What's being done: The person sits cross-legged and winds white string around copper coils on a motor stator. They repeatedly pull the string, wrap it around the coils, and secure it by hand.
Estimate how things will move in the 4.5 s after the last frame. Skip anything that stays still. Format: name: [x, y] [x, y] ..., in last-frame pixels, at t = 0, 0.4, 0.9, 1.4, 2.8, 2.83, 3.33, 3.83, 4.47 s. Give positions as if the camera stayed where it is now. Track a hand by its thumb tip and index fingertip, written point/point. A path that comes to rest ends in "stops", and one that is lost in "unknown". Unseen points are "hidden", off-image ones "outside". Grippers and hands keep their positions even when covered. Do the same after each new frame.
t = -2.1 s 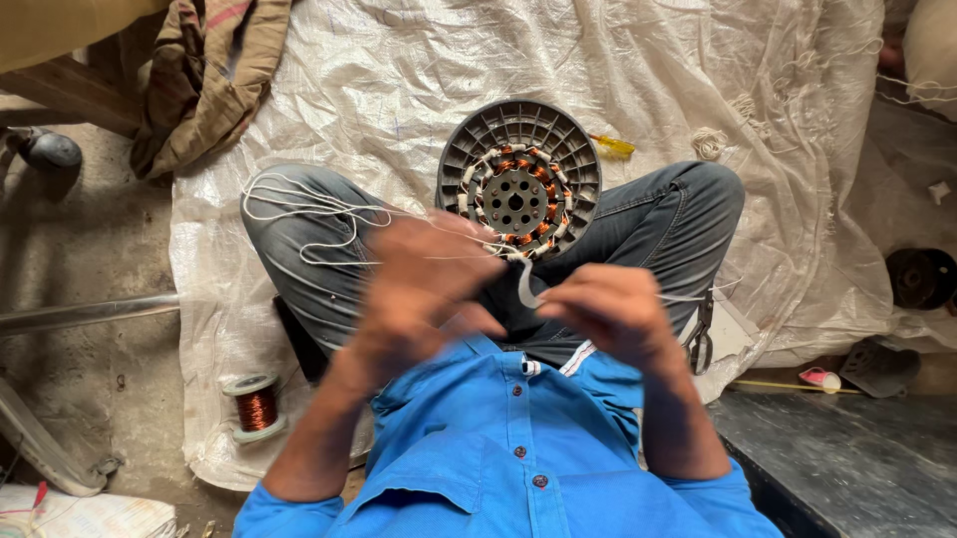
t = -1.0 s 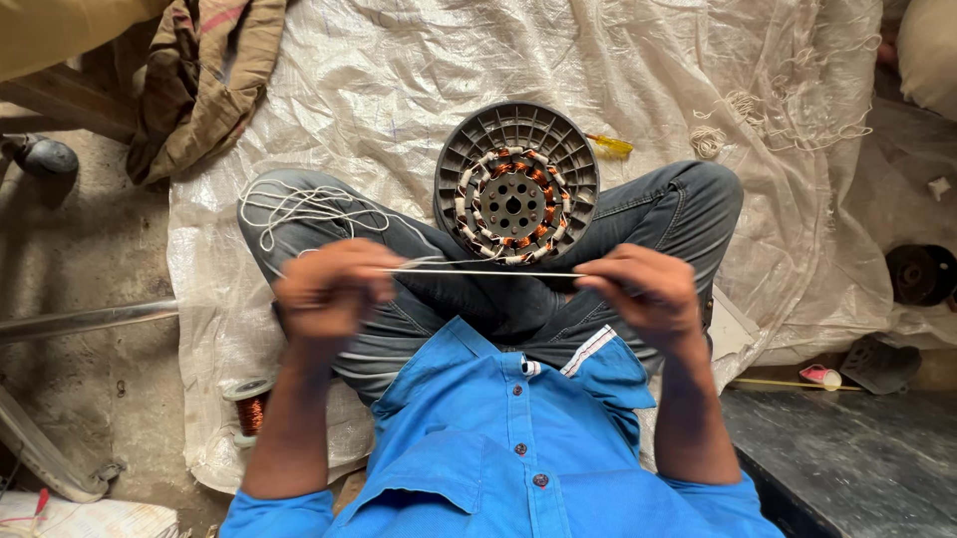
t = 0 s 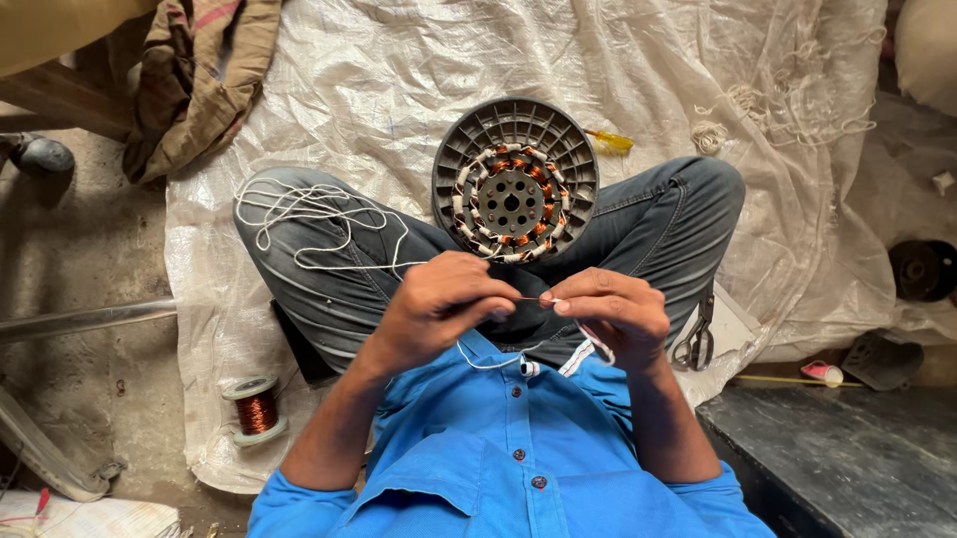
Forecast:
white string: [359, 244] [361, 244] [362, 243] [359, 244] [362, 244] [362, 243] [380, 248] [419, 251] [505, 244]
left hand: [508, 308]/[510, 290] [505, 300]/[509, 282] [503, 274]/[501, 271] [499, 270]/[483, 250] [511, 269]/[506, 255] [510, 274]/[506, 260] [523, 365]/[528, 366] [484, 275]/[494, 275] [490, 279]/[488, 270]
right hand: [562, 312]/[559, 304] [570, 295]/[573, 263] [543, 289]/[550, 273] [549, 238]/[559, 236] [517, 236]/[525, 206] [514, 252]/[522, 221] [543, 314]/[539, 295] unknown

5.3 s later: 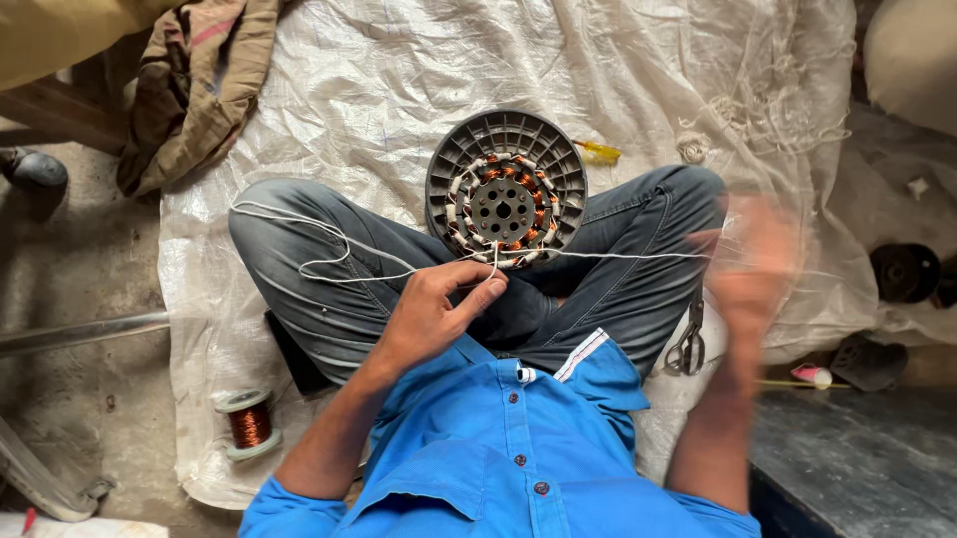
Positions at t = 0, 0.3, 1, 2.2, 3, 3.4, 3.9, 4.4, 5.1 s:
white string: [493, 254] [496, 252] [635, 248] [636, 235] [595, 265] [615, 266] [575, 261] [647, 230] [604, 301]
left hand: [501, 285]/[501, 276] [492, 284]/[491, 272] [493, 290]/[497, 286] [500, 268]/[513, 252] [508, 279]/[505, 250] [508, 276]/[503, 249] [508, 279]/[511, 244] [492, 272]/[497, 238] [500, 277]/[502, 244]
right hand: [717, 231]/[735, 205] [711, 314]/[661, 286] [808, 260]/[790, 251] [510, 278]/[507, 262] [521, 261]/[523, 259] [512, 231]/[517, 225] [559, 251]/[580, 225] [700, 246]/[736, 231] [515, 334]/[510, 319]

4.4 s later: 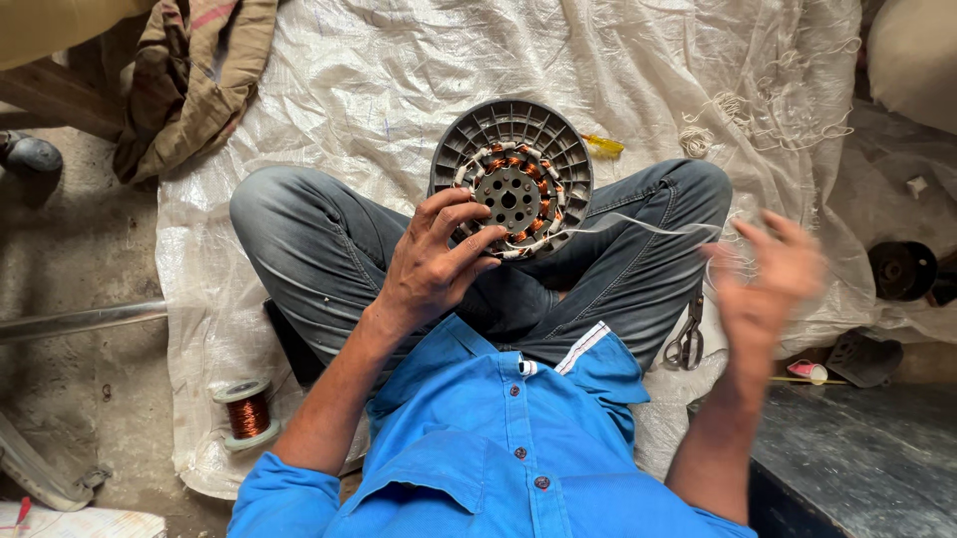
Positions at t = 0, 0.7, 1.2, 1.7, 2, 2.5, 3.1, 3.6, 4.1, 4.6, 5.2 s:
white string: [650, 227] [608, 296] [580, 297] [590, 311] [588, 312] [555, 315] [499, 211] [458, 290] [422, 247] [373, 217] [359, 222]
left hand: [495, 265]/[502, 230] [503, 271]/[506, 237] [502, 270]/[503, 236] [497, 268]/[504, 236] [493, 272]/[504, 247] [500, 349]/[503, 298] [283, 236]/[301, 235] [440, 325]/[445, 317] [482, 343]/[482, 278] [314, 221]/[296, 211] [152, 183]/[114, 173]
right hand: [703, 244]/[739, 229] [517, 328]/[513, 312] [470, 331]/[464, 318] [490, 358]/[485, 343] [473, 357]/[473, 342] [585, 343]/[584, 336] [723, 193]/[728, 189] [519, 317]/[522, 302] [514, 315]/[521, 301] [601, 237]/[605, 231] [612, 244]/[618, 234]

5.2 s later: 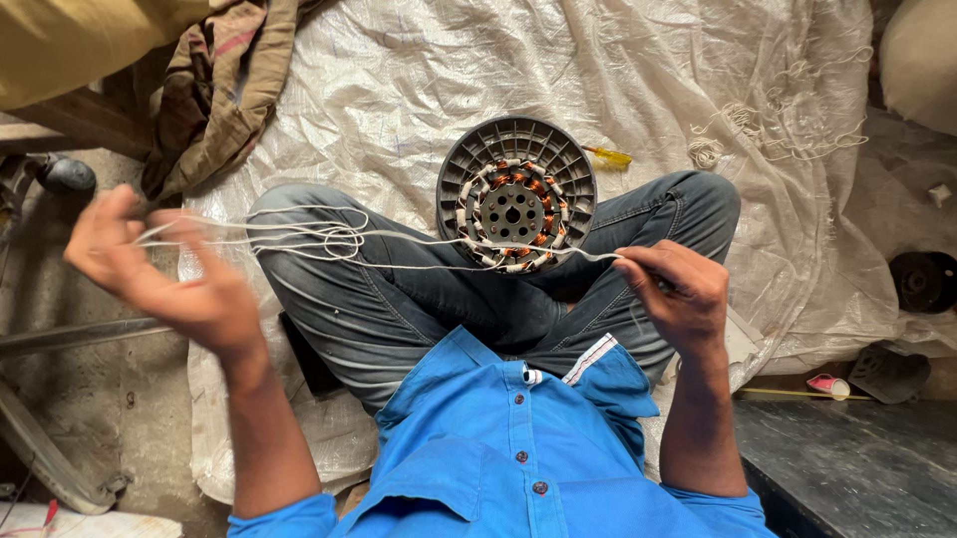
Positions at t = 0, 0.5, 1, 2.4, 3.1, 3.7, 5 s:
white string: [366, 239] [376, 260] [361, 276] [349, 253] [347, 243] [342, 244] [370, 255]
left hand: [177, 206]/[144, 198] [440, 326]/[450, 313] [462, 485]/[456, 451] [525, 305]/[523, 285] [506, 274]/[495, 250] [503, 268]/[495, 258] [533, 373]/[537, 369]
right hand: [614, 256]/[619, 246] [568, 304]/[570, 287] [589, 244]/[591, 237] [531, 313]/[531, 280] [549, 250]/[562, 248] [544, 233]/[551, 234] [542, 322]/[536, 301]

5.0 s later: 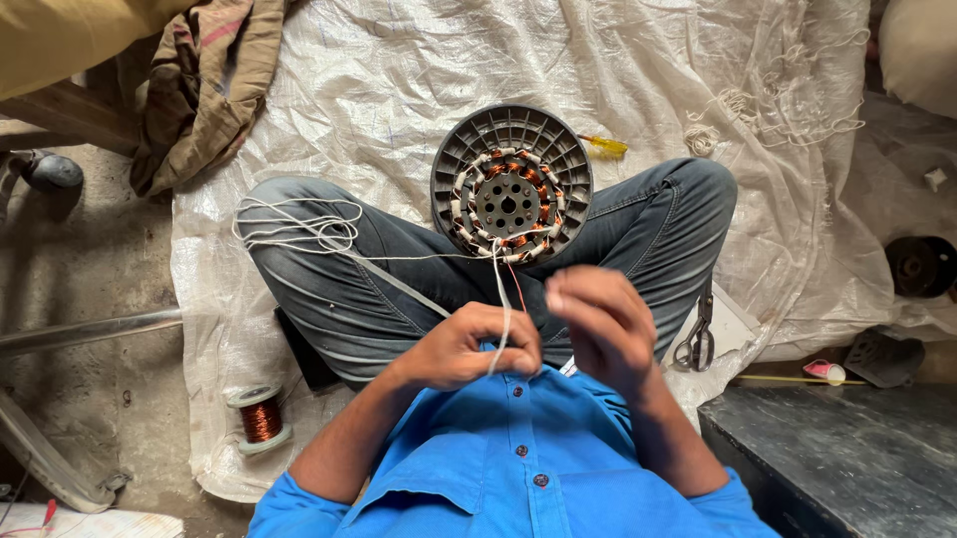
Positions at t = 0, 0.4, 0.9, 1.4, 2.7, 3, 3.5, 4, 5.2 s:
white string: [359, 251] [361, 250] [368, 252] [375, 258] [494, 250] [497, 251] [522, 253] [690, 244] [612, 256]
left hand: [528, 369]/[531, 364] [489, 292]/[508, 293] [497, 301]/[512, 303] [494, 276]/[500, 275] [489, 280]/[477, 271] [503, 278]/[496, 270] [498, 282]/[493, 274] [493, 284]/[486, 274] [491, 284]/[492, 266]
right hand: [536, 317]/[529, 296] [584, 273]/[582, 264] [500, 303]/[491, 296] [807, 254]/[802, 231] [836, 255]/[770, 244] [669, 240]/[694, 203] [776, 223]/[793, 208] [864, 225]/[879, 216] [635, 259]/[638, 261]

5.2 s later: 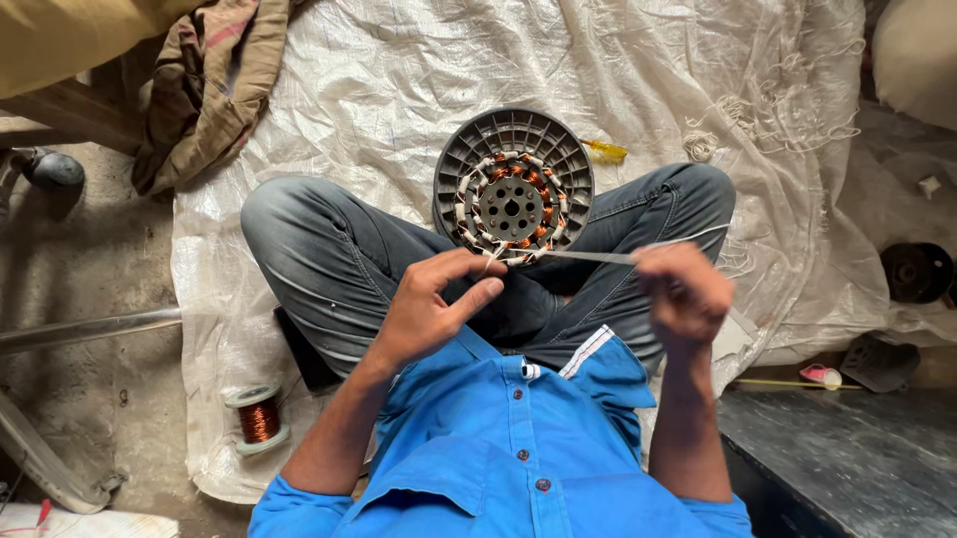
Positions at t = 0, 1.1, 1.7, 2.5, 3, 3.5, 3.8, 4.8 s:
white string: [613, 257] [594, 248] [611, 245] [599, 266] [640, 236] [611, 285] [623, 277] [636, 309]
left hand: [493, 284]/[494, 266] [499, 266]/[502, 239] [500, 269]/[503, 244] [504, 277]/[505, 241] [504, 280]/[505, 244] [501, 278]/[506, 245] [498, 270]/[505, 250] [494, 364]/[500, 349]
right hand: [636, 260]/[639, 262] [519, 270]/[525, 263] [510, 228]/[521, 221] [588, 282]/[590, 273] [558, 263]/[603, 198] [501, 325]/[494, 307] [495, 324]/[486, 306] [570, 354]/[565, 348]

